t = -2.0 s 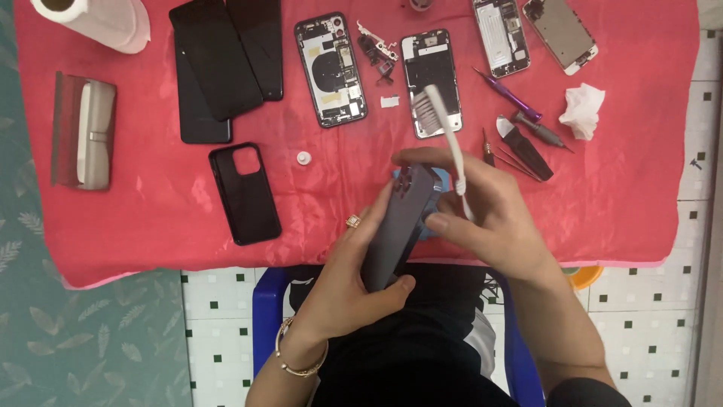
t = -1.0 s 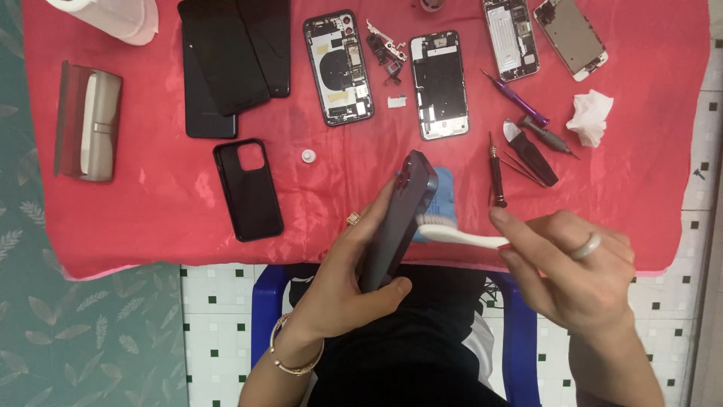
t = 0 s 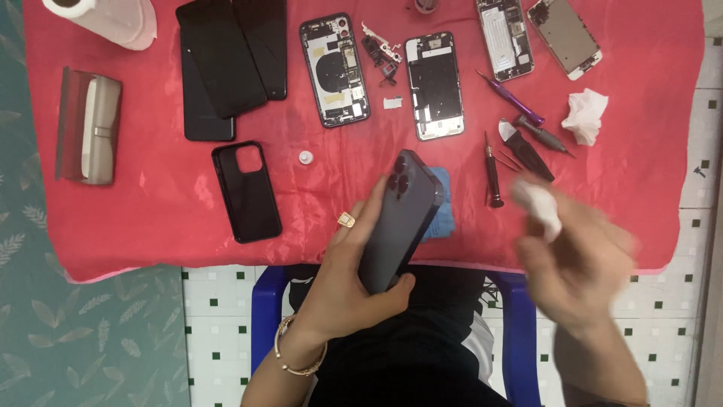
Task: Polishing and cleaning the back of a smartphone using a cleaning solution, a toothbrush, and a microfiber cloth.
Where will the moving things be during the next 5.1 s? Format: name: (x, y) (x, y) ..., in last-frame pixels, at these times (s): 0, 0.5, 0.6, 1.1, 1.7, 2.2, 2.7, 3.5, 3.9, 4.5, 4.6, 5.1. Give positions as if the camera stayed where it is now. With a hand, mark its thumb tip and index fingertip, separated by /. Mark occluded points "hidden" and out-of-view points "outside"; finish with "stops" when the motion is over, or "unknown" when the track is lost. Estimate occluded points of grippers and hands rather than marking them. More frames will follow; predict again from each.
blue smartphone: (401, 220) (400, 218) (397, 215) (366, 194) (389, 224) (402, 223) (401, 229) (407, 229) (408, 228) (407, 230) (406, 229) (400, 219)
white and red toothbrush: (543, 211) (510, 191) (504, 181) (425, 228) (451, 252) (471, 217) (458, 231) (464, 228) (446, 235) (454, 228) (440, 240) (435, 233)
left hand: (408, 279)/(387, 175) (410, 271)/(373, 173) (406, 267)/(372, 170) (380, 240)/(352, 155) (383, 253)/(383, 178) (394, 248)/(405, 191) (393, 259)/(406, 207) (398, 257)/(404, 197) (400, 258)/(403, 197) (401, 257)/(406, 199) (401, 257)/(405, 197) (405, 269)/(399, 193)
right hand: (532, 224)/(526, 188) (431, 225)/(429, 176) (428, 220)/(426, 172) (452, 227)/(431, 205) (477, 247)/(457, 225) (497, 226)/(493, 201) (476, 236)/(482, 217) (485, 239)/(480, 217) (470, 240)/(466, 221) (475, 240)/(470, 218) (465, 246)/(460, 223) (466, 230)/(455, 223)

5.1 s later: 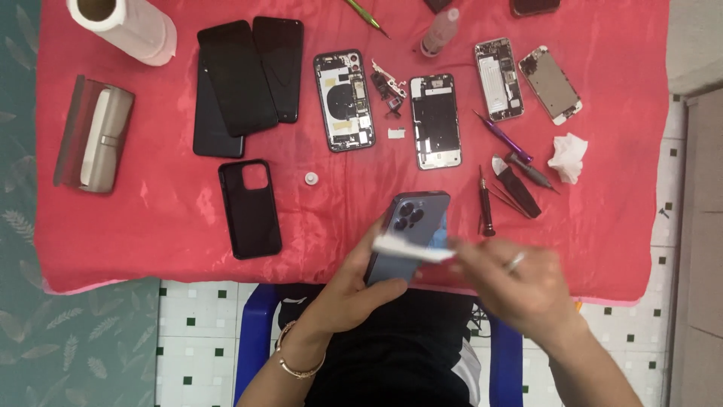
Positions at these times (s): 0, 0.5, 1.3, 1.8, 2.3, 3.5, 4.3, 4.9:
blue smartphone: (406, 240) (402, 233) (385, 242) (385, 255) (387, 260) (403, 280) (406, 273) (397, 248)
white and red toothbrush: (438, 254) (438, 228) (448, 218) (458, 230) (477, 234) (519, 275) (512, 263) (462, 244)
left hand: (409, 288)/(405, 216) (346, 224)/(414, 209) (353, 243)/(406, 214) (352, 252)/(412, 226) (351, 254)/(414, 232) (359, 274)/(424, 282) (368, 263)/(431, 262) (361, 235)/(413, 225)
right hand: (467, 253)/(458, 246) (453, 245)/(454, 225) (465, 235)/(464, 214) (478, 241)/(476, 224) (498, 241)/(496, 223) (534, 281)/(531, 253) (527, 271)/(526, 247) (490, 246)/(489, 226)

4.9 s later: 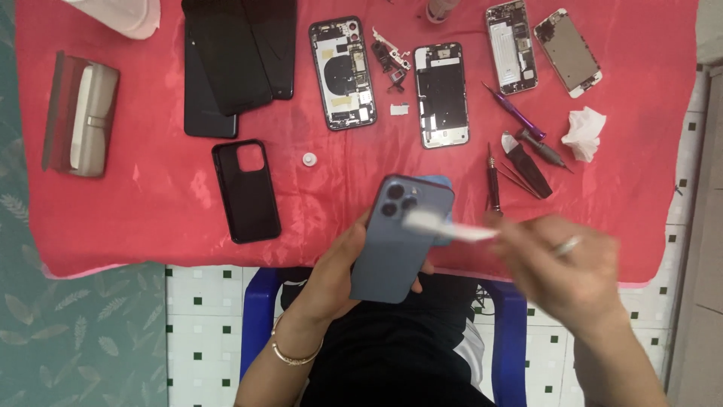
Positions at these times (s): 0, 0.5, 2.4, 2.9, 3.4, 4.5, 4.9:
blue smartphone: (400, 239) (357, 205) (374, 241) (377, 226) (382, 223) (378, 218) (376, 236)
white and red toothbrush: (469, 233) (528, 168) (518, 187) stops
blue microfiber cloth: (442, 215) (442, 215) (396, 179) (351, 259) (402, 167) (348, 249) (377, 196)
left hand: (360, 226)/(417, 213) (316, 188)/(384, 174) (368, 223)/(389, 223) (369, 222)/(379, 241) (376, 216)/(379, 233) (375, 210)/(381, 229) (371, 223)/(386, 221)
right hand: (499, 234)/(498, 213) (544, 194)/(541, 174) (402, 229)/(394, 212) (383, 280)/(360, 268) (411, 223)/(386, 204) (382, 263)/(368, 251) (400, 231)/(410, 226)

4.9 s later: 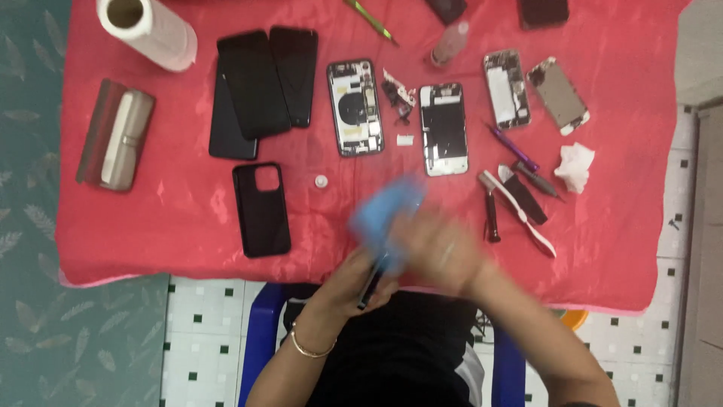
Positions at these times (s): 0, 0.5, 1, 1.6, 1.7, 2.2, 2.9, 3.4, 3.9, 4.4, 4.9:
blue smartphone: (385, 254) (359, 214) (348, 212) (351, 210) (350, 210) (360, 222) (400, 234) (389, 241) (385, 243) (393, 231) (401, 227)
blue microfiber cloth: (385, 218) (375, 330) (431, 258) (414, 262) (413, 266) (419, 254) (431, 224) (418, 225) (412, 222) (423, 216) (405, 301)
left hand: (381, 242)/(395, 241) (351, 203)/(366, 221) (336, 211)/(356, 199) (343, 205)/(360, 194) (343, 207)/(359, 193) (376, 232)/(355, 207) (399, 225)/(409, 218) (395, 229)/(402, 226) (396, 231)/(392, 231) (396, 229)/(398, 228) (398, 224)/(404, 209)
right hand: (406, 252)/(416, 248) (402, 313)/(378, 306) (441, 266)/(438, 246) (423, 262)/(423, 256) (420, 267)/(422, 261) (420, 267)/(413, 262) (433, 246)/(432, 227) (412, 265)/(403, 239) (408, 265)/(396, 235) (415, 251)/(407, 224) (433, 288)/(410, 286)

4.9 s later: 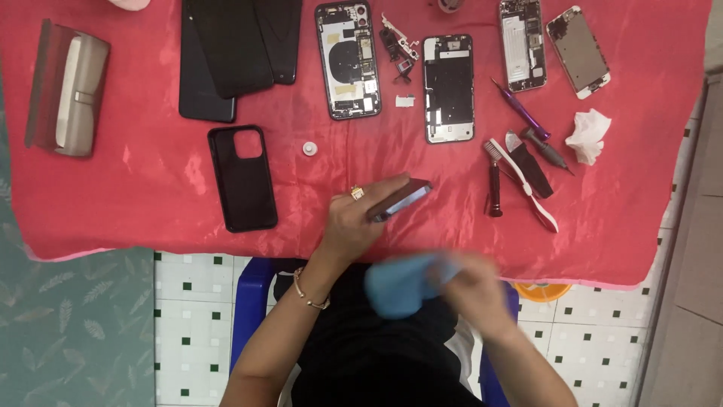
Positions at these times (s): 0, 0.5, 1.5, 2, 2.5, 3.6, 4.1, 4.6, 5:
blue smartphone: (400, 200) (425, 208) (398, 191) (394, 191) (390, 191) (401, 188) (403, 182) (423, 197) (423, 207)
blue microfiber cloth: (404, 283) (446, 190) (443, 180) (442, 177) (429, 181) (393, 184) (455, 168) (477, 178) (468, 183)
left hand: (396, 196)/(404, 180) (394, 203)/(422, 192) (391, 198)/(399, 187) (385, 195)/(395, 184) (382, 198)/(392, 185) (370, 202)/(369, 203) (387, 197)/(395, 187) (403, 207)/(417, 195) (406, 215)/(419, 202)
right hand: (436, 270)/(409, 266) (455, 208)/(449, 202) (444, 212)/(436, 180) (439, 210)/(430, 180) (423, 213)/(416, 183) (392, 222)/(377, 192) (451, 196)/(445, 167) (482, 206)/(476, 194) (471, 210)/(461, 207)

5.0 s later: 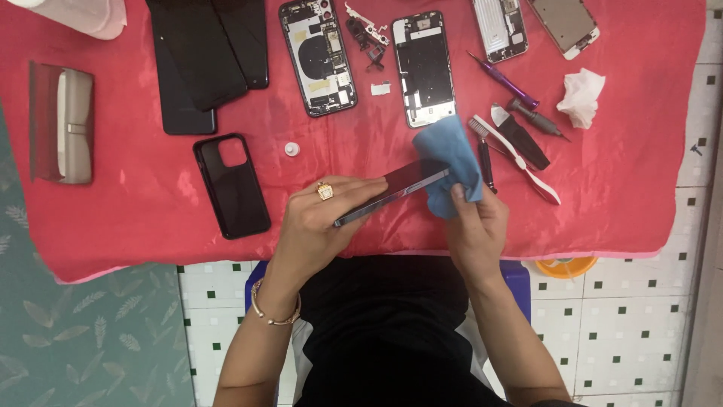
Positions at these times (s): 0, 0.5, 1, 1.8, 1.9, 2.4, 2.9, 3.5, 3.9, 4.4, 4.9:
blue smartphone: (393, 193) (392, 198) (379, 203) (356, 211) (367, 206) (309, 182) (345, 185) (375, 188) (368, 204) (366, 211) (364, 217)
blue microfiber cloth: (450, 164) (441, 168) (402, 176) (374, 193) (396, 185) (440, 172) (414, 184) (353, 230) (378, 200) (384, 194) (463, 180)
left hand: (377, 204)/(388, 188) (382, 209)/(389, 195) (403, 198)/(399, 186) (371, 199)/(369, 202) (380, 192)/(382, 194) (325, 174)/(313, 170) (316, 194)/(322, 172) (329, 200)/(355, 178) (332, 211)/(354, 174) (337, 217)/(358, 175) (329, 206)/(378, 182)
right hand: (456, 192)/(445, 189) (448, 192)/(438, 191) (406, 201)/(396, 194) (383, 236)/(361, 206) (394, 220)/(382, 191) (458, 196)/(452, 206) (417, 206)/(411, 203) (361, 256)/(345, 229) (380, 239)/(367, 203) (391, 224)/(376, 191) (471, 186)/(471, 162)

